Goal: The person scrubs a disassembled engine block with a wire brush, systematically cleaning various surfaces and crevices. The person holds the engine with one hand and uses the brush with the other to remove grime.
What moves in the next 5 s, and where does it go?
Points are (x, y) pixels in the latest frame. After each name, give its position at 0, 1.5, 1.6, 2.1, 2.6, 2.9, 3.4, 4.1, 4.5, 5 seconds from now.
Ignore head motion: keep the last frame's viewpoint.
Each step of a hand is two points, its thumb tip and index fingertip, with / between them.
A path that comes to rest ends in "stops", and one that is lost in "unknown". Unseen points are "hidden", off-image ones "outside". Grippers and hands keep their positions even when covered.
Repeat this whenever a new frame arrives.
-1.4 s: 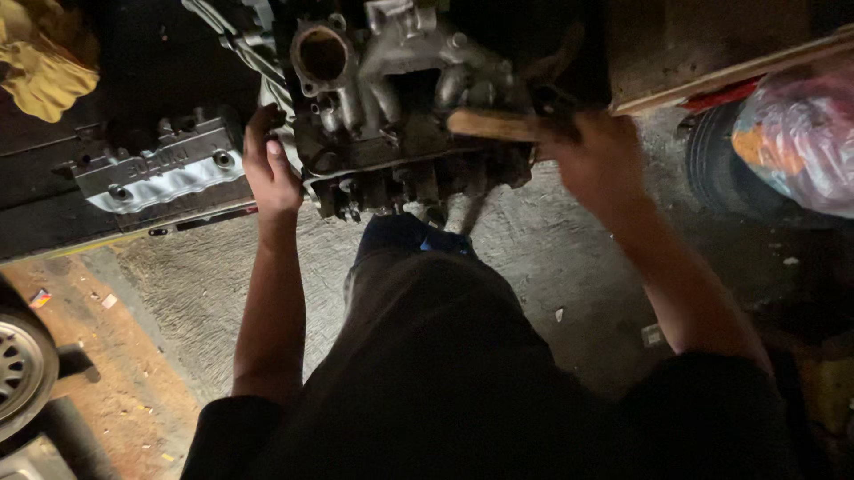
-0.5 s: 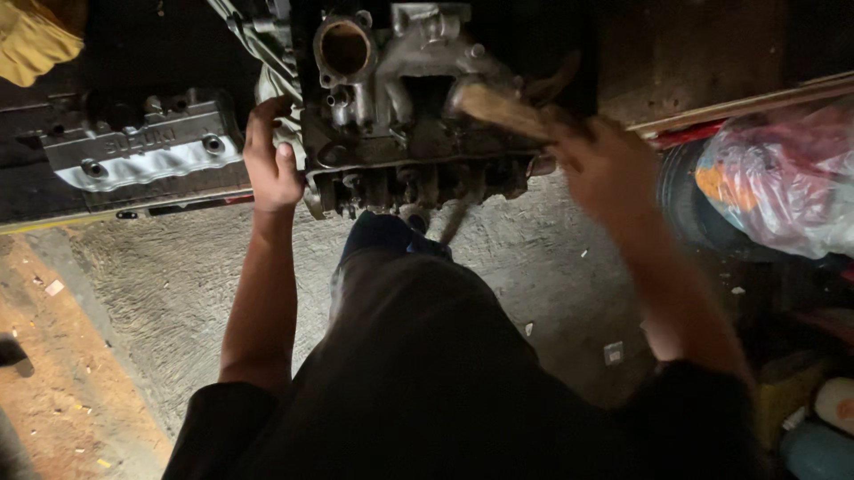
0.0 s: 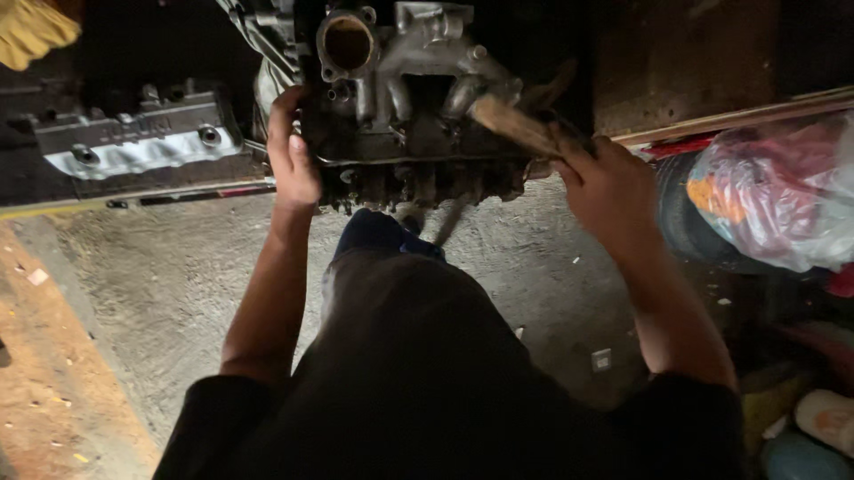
wooden-handled wire brush: (531, 132) (524, 162) (517, 164) (520, 149) (536, 157) (573, 157) (520, 164) (556, 153) (524, 160) (548, 156)
right hand: (554, 167)/(556, 127) (545, 188)/(551, 168) (542, 185)/(542, 175) (564, 168)/(547, 162) (566, 178)/(561, 178) (598, 173)/(602, 175) (548, 177)/(542, 176) (582, 164)/(575, 160) (564, 181)/(548, 173) (570, 171)/(569, 171)

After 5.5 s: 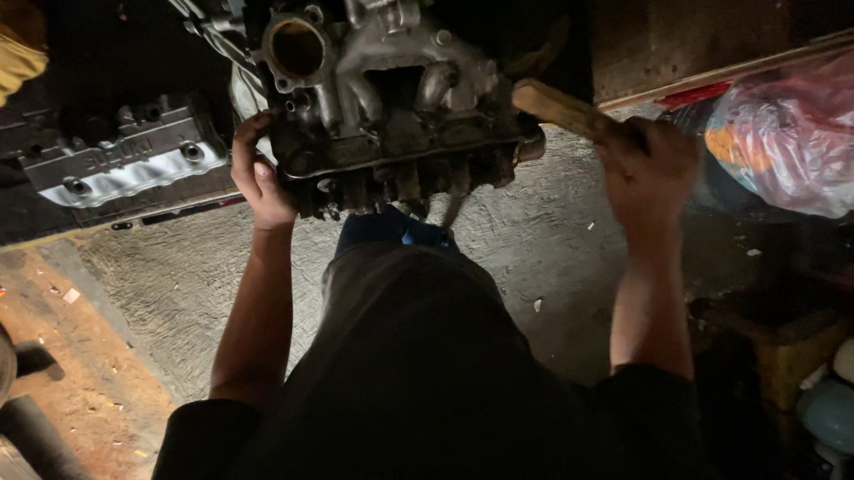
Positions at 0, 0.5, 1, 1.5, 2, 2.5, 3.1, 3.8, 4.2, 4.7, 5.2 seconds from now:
wooden-handled wire brush: (576, 116) (542, 140) (527, 148) (531, 141) (492, 139) (517, 141) (504, 141) (522, 141) (533, 146) (496, 151) (517, 150)
right hand: (596, 144)/(597, 129) (571, 152)/(574, 156) (554, 155)/(549, 153) (556, 171)/(561, 142) (518, 160)/(517, 133) (542, 141)/(546, 138) (532, 147)/(531, 147) (546, 159)/(557, 148) (559, 156)/(571, 156) (526, 159)/(519, 158) (548, 159)/(540, 150)

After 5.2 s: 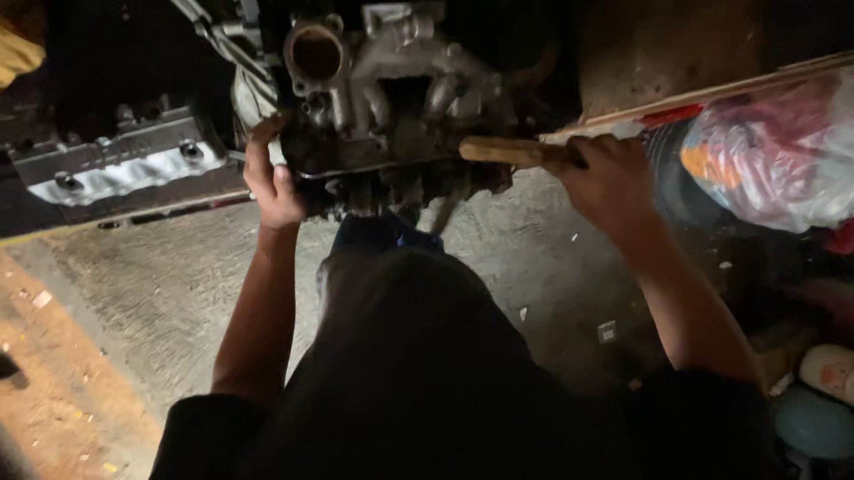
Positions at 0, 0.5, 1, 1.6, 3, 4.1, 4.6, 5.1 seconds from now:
wooden-handled wire brush: (522, 152) (510, 152) (503, 162) (515, 156) (466, 165) (429, 171) (475, 178) (415, 161)
left hand: (280, 168)/(277, 121) (281, 169)/(278, 119) (281, 168)/(279, 119) (279, 165)/(277, 118) (256, 165)/(267, 119) (217, 168)/(231, 115) (212, 165)/(228, 114) (217, 164)/(236, 115)
right hand: (552, 161)/(545, 153) (531, 157)/(528, 153) (531, 164)/(526, 161) (535, 165)/(535, 158) (494, 202)/(491, 191) (457, 232)/(446, 202) (477, 248)/(482, 234) (443, 217)/(435, 180)

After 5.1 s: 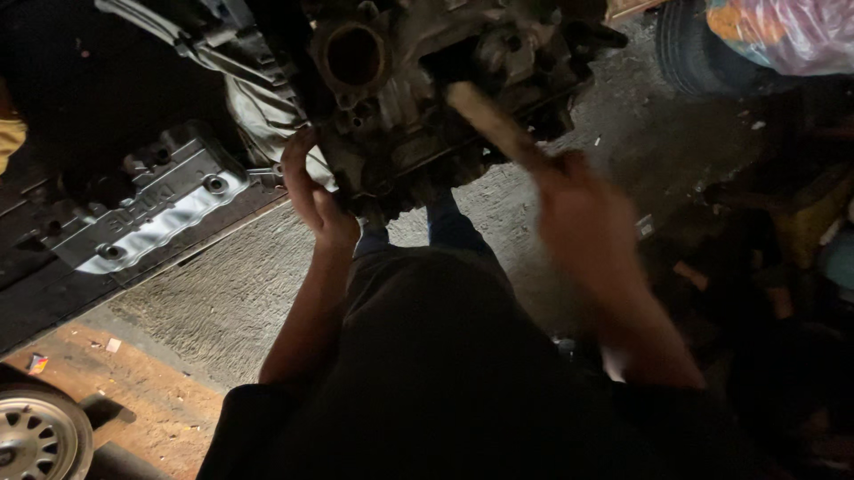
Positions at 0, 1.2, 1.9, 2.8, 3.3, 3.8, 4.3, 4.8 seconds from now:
wooden-handled wire brush: (504, 132) (520, 135) (519, 131) (512, 121) (498, 131) (532, 99) (551, 87) (500, 124)
left hand: (314, 193)/(310, 135) (333, 174)/(317, 126) (334, 169)/(319, 120) (333, 170)/(320, 121) (340, 161)/(323, 122) (341, 161)/(326, 121) (338, 159)/(321, 123) (348, 162)/(329, 122)
right hand: (549, 184)/(531, 147) (554, 181)/(553, 171) (548, 180)/(541, 150) (551, 168)/(536, 148) (539, 178)/(530, 163) (564, 162)/(566, 148) (583, 154)/(583, 144) (537, 175)/(528, 150)

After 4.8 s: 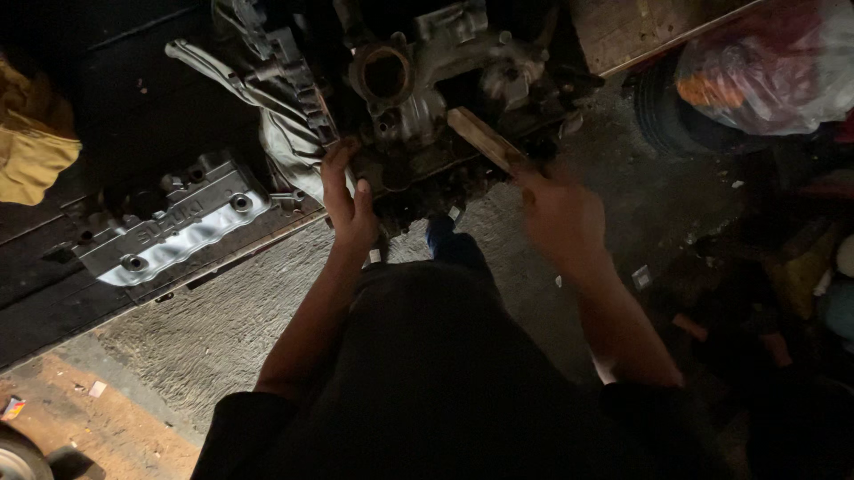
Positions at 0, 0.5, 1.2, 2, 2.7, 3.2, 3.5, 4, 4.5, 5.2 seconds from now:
wooden-handled wire brush: (496, 147) (577, 123) (539, 131) (495, 141) (502, 145) (552, 132) (494, 144) (510, 148) (500, 137) (514, 140)
right hand: (530, 190)/(521, 169) (610, 168)/(603, 149) (573, 179)/(570, 159) (528, 192)/(524, 166) (534, 185)/(529, 164) (577, 182)/(583, 169) (526, 192)/(524, 182) (542, 187)/(526, 164) (530, 178)/(531, 154) (546, 178)/(546, 162)

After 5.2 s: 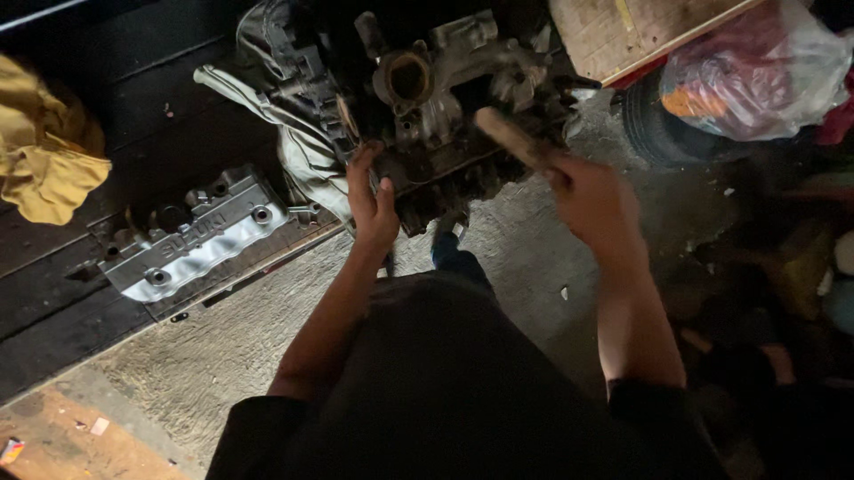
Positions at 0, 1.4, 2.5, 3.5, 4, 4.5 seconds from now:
wooden-handled wire brush: (519, 144) (571, 131) (597, 116) (597, 111) (571, 126) (626, 97)
left hand: (385, 176)/(375, 147) (349, 181)/(335, 157) (362, 178)/(349, 153) (363, 177)/(346, 153) stops
right hand: (551, 179)/(551, 164) (604, 144)/(611, 135) (639, 130)/(630, 124) (637, 114)/(629, 109) (608, 124)/(600, 125) (658, 111)/(653, 95)

